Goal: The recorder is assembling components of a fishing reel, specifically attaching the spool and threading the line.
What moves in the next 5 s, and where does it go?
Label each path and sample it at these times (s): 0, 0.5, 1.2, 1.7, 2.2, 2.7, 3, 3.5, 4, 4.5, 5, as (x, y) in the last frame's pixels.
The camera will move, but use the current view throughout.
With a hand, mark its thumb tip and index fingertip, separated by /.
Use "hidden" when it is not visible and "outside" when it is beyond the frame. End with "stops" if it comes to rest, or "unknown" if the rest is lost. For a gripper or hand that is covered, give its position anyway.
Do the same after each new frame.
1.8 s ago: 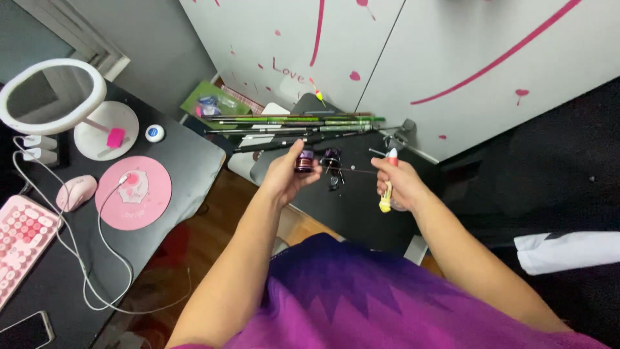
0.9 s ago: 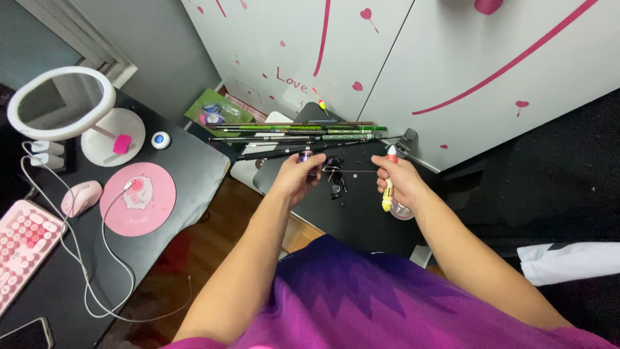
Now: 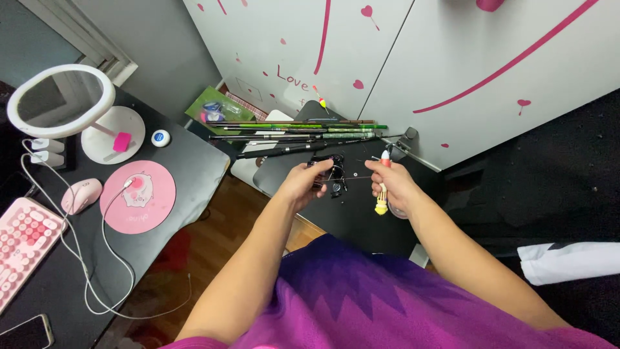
purple fishing reel spool: (319, 174) (315, 173) (324, 184) (328, 187) (320, 195) (316, 193) (318, 198) (314, 197) (317, 197) (321, 191) (312, 179)
white, red and yellow multicolor pen: (384, 183) (384, 192) (382, 198) (381, 200) (380, 200) (375, 205) (372, 207) (363, 204) (364, 204) (364, 201) (371, 193)
left hand: (329, 161)/(323, 170) (332, 170)/(323, 163) (340, 182)/(335, 182) (332, 174)/(333, 177) (340, 192)/(331, 195) (335, 193)/(315, 187) (328, 188)/(325, 194) (322, 182)/(321, 189) (336, 194)/(327, 189) (333, 180)/(329, 185) (311, 161)/(318, 166)
right hand: (367, 163)/(376, 170) (367, 170)/(374, 178) (365, 181)/(374, 188) (365, 183)/(373, 189) (364, 181)/(371, 188) (359, 187)/(366, 193) (356, 189)/(361, 195) (346, 187)/(354, 193) (349, 185)/(357, 193) (347, 181)/(355, 188) (356, 174)/(365, 179)

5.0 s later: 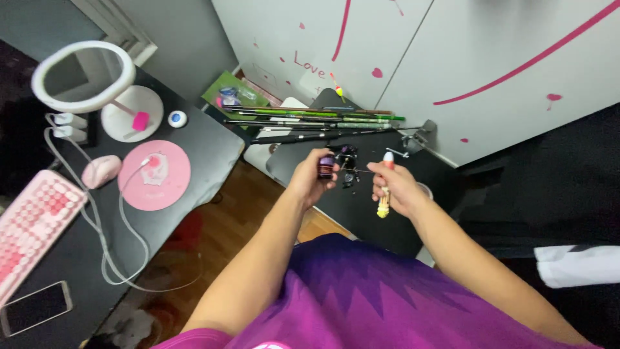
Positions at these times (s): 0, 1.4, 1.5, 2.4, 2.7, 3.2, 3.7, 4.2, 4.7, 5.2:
purple fishing reel spool: (325, 168) (293, 180) (300, 174) (313, 159) (313, 159) (314, 159) (322, 159) (325, 164) (330, 165) (334, 175)
white, red and yellow multicolor pen: (386, 185) (377, 175) (380, 174) (385, 169) (381, 172) (375, 177) (374, 178) (371, 179) (368, 181) (363, 194)
left hand: (326, 149)/(332, 155) (295, 163)/(298, 171) (298, 158)/(304, 166) (324, 146)/(321, 150) (310, 138)/(320, 149) (310, 140)/(320, 150) (319, 141)/(327, 153) (330, 150)/(330, 156) (340, 149)/(335, 160) (344, 156)/(344, 164)
right hand: (372, 164)/(380, 170) (362, 150)/(369, 158) (368, 149)/(376, 157) (375, 145)/(382, 150) (369, 150)/(375, 156) (361, 154)/(368, 162) (359, 155)/(363, 162) (356, 157)/(358, 164) (353, 160)/(356, 168) (347, 169)/(349, 180)

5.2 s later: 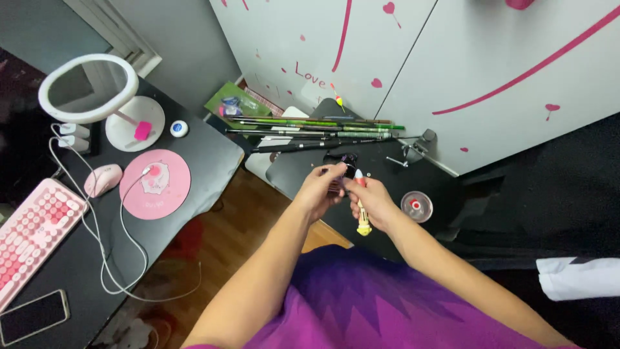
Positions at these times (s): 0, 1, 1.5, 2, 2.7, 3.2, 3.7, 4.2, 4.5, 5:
left hand: (343, 164)/(343, 173) (335, 166)/(345, 172) (333, 166)/(335, 168) (343, 175)/(334, 173) (336, 166)/(341, 180) (333, 168)/(334, 176) (332, 166)/(329, 175) (341, 168)/(330, 166) (339, 163)/(344, 174) (340, 158)/(340, 168)
right hand: (345, 178)/(348, 189) (352, 178)/(356, 186) (347, 185)/(353, 186) (345, 190)/(345, 192) (346, 185)/(352, 189) (342, 186)/(347, 188) (337, 186)/(345, 188) (337, 183)/(338, 184) (340, 176)/(350, 179) (349, 177)/(359, 180)

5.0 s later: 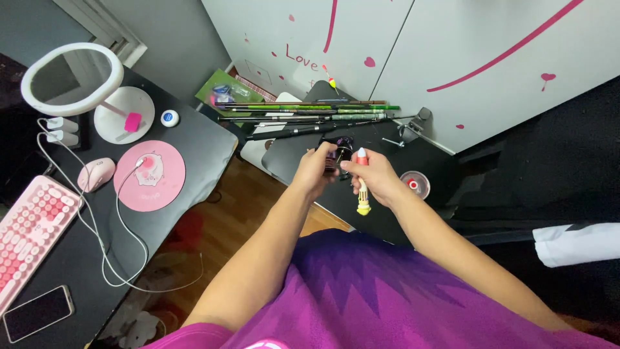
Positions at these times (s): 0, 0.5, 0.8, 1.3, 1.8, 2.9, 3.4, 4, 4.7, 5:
left hand: (333, 144)/(333, 154) (333, 143)/(342, 156) (347, 151)/(346, 157) (337, 152)/(337, 157) (347, 155)/(342, 162) (346, 160)/(338, 160) (350, 166)/(336, 157) (325, 148)/(328, 155) (330, 152)/(321, 150) (329, 155)/(328, 160)
right hand: (343, 163)/(352, 166) (340, 164)/(349, 166) (341, 166)/(346, 165) (345, 163)/(354, 164) (352, 162)/(358, 160) (347, 170)/(354, 171) (346, 176)/(349, 176) (355, 170)/(363, 171) (347, 175)/(352, 177) (346, 173)/(359, 175)

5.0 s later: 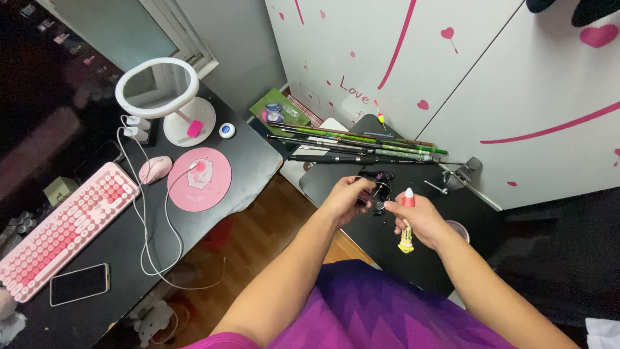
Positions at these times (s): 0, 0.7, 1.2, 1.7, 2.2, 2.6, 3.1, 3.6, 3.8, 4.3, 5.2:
purple fishing reel spool: (362, 192) (368, 197) (374, 195) (374, 190) (372, 191) (372, 194) (364, 182) (339, 185) (324, 179) (316, 176) (326, 176)
white, red and yellow multicolor pen: (407, 221) (404, 221) (402, 215) (399, 208) (402, 211) (402, 213) (415, 213) (448, 224) (458, 225) (460, 221) (454, 221)
left hand: (373, 184)/(369, 188) (386, 195)/(380, 201) (385, 186)/(384, 196) (386, 177)/(385, 183) (372, 170)/(379, 187) (384, 177)/(382, 188) (359, 162)/(368, 175) (346, 163)/(344, 175) (331, 161)/(329, 173) (315, 157)/(323, 171) (332, 157)/(331, 167)
right hand: (387, 205)/(399, 209) (381, 207)/(393, 210) (382, 199)/(391, 205) (377, 195)/(387, 198) (380, 196)/(391, 196) (381, 196)/(390, 197) (399, 192)/(410, 194) (432, 199)/(443, 206) (440, 199)/(451, 205) (444, 196)/(454, 200) (436, 196)/(449, 201)

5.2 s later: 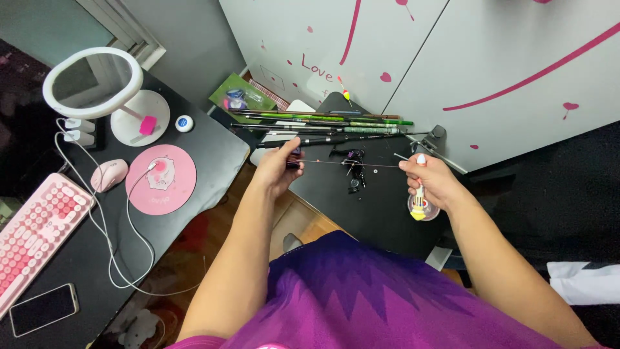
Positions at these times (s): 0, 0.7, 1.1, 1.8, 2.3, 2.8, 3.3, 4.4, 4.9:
purple fishing reel spool: (293, 158) (296, 164) (300, 162) (311, 162) (319, 163) (316, 168) (322, 172) (324, 171) (331, 165)
white, red and yellow multicolor pen: (419, 187) (419, 188) (416, 188) (416, 190) (415, 191) (409, 196) (406, 194) (395, 190) (394, 185)
left hand: (295, 137)/(297, 148) (299, 146)/(297, 151) (304, 143)/(302, 153) (310, 146)/(316, 149) (322, 145)/(324, 155) (335, 165)/(324, 158) (330, 160)/(328, 165) (331, 156)/(327, 167) (334, 147)/(337, 159)
right hand: (401, 165)/(414, 168) (400, 166)/(413, 170) (395, 166)/(408, 170) (396, 169)/(409, 172) (396, 169)/(408, 172) (389, 175)/(400, 177) (385, 175)/(396, 176) (375, 170)/(388, 173) (374, 164)/(384, 168)

